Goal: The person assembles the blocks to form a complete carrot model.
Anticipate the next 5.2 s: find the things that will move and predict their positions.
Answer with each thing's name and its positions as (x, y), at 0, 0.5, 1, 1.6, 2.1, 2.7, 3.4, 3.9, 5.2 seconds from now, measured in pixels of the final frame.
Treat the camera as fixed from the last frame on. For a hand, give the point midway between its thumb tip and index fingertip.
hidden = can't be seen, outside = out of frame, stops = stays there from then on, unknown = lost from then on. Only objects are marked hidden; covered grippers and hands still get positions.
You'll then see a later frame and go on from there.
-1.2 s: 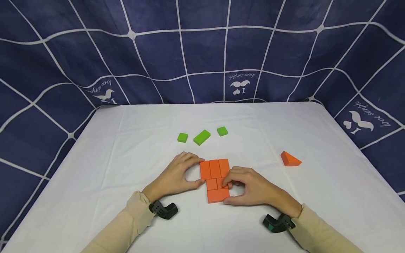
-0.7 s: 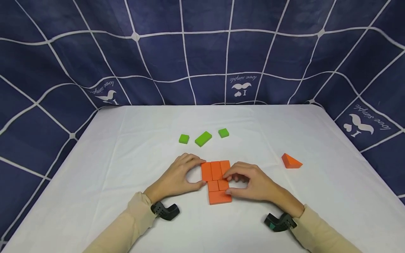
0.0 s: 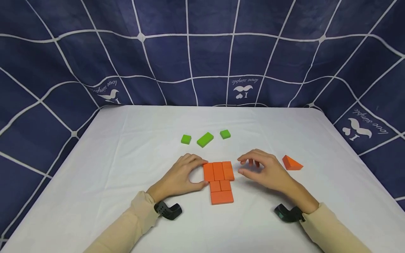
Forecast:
orange triangular block: (291, 164) (291, 164) (292, 161) (292, 162) (292, 161) (283, 160) (262, 170) (249, 177) (224, 202)
right hand: (239, 170) (271, 163) (288, 160) (296, 163) (297, 168) (289, 168) (268, 179) (256, 184) (228, 207)

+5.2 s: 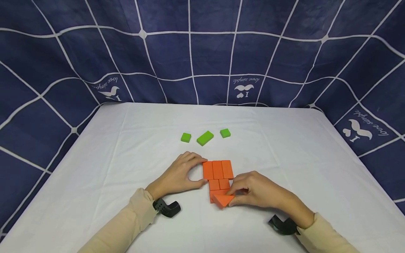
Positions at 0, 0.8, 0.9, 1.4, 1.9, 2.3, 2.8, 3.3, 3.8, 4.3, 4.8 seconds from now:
right hand: (227, 206) (229, 207) (228, 207) (231, 206) (232, 205) (232, 205) (232, 196) (226, 171) (219, 147) (211, 138) (215, 144)

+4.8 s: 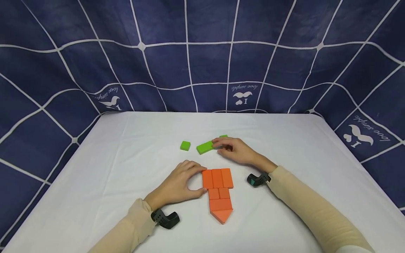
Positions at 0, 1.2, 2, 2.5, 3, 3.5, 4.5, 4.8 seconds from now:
green rectangular block: (206, 147) (207, 149) (211, 150) (213, 157) (215, 163) stops
right hand: (214, 151) (215, 155) (214, 153) (216, 157) (218, 163) (218, 165) (218, 165) (217, 160)

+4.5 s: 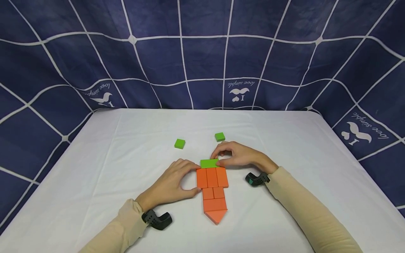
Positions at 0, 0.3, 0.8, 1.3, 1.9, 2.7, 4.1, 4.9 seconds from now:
small green square block: (220, 136) (220, 136) (220, 136) (220, 137) (221, 137) (220, 139) (219, 153) (220, 154)
right hand: (213, 164) (213, 159) (217, 140) (219, 139) (219, 140) (218, 139) (217, 155) (218, 157)

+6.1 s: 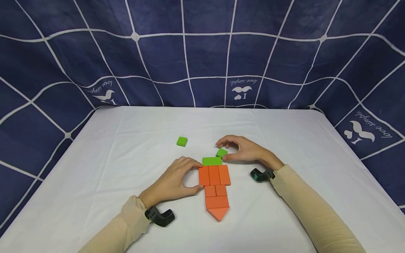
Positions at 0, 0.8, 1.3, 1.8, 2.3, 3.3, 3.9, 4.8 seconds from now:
small green square block: (182, 141) (182, 141) (182, 141) (181, 142) (181, 142) (197, 147) (198, 152) (200, 155)
right hand: (218, 153) (205, 137) (188, 136) (181, 143) (180, 143) (197, 147) (199, 152) (199, 155)

